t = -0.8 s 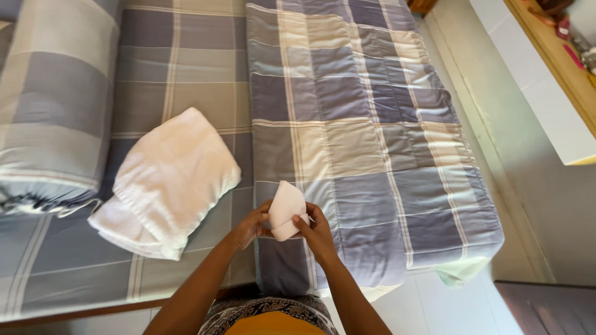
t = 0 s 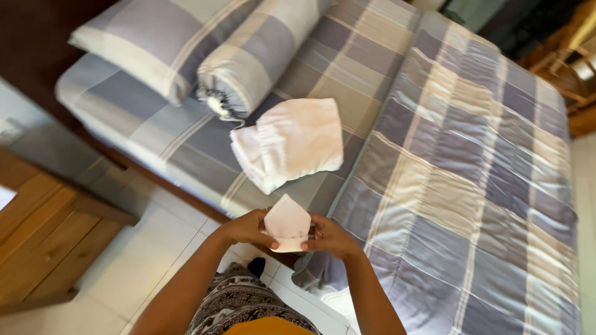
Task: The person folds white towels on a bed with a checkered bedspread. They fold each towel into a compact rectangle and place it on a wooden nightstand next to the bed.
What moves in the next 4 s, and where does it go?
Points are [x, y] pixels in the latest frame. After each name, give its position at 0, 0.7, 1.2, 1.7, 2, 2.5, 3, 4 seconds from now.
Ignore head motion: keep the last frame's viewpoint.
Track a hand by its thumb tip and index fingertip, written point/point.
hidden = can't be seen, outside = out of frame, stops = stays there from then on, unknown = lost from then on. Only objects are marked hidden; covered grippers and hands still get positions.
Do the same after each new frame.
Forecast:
small white towel folded to a point: [287, 223] [159, 250] [31, 266] [37, 243] [18, 221] [16, 208] [11, 212] outside
left hand: [274, 248]/[286, 218] [134, 258]/[154, 248] [1, 283]/[14, 272] [9, 256]/[28, 250] outside/[11, 228] [6, 223]/[4, 211] [5, 219]/[2, 218] outside
right hand: [300, 247]/[292, 218] [173, 247]/[167, 231] [47, 264]/[42, 253] [43, 234]/[34, 222] [25, 215]/[18, 205] [29, 204]/[24, 193] [25, 209]/[21, 198] [31, 210]/[8, 205]

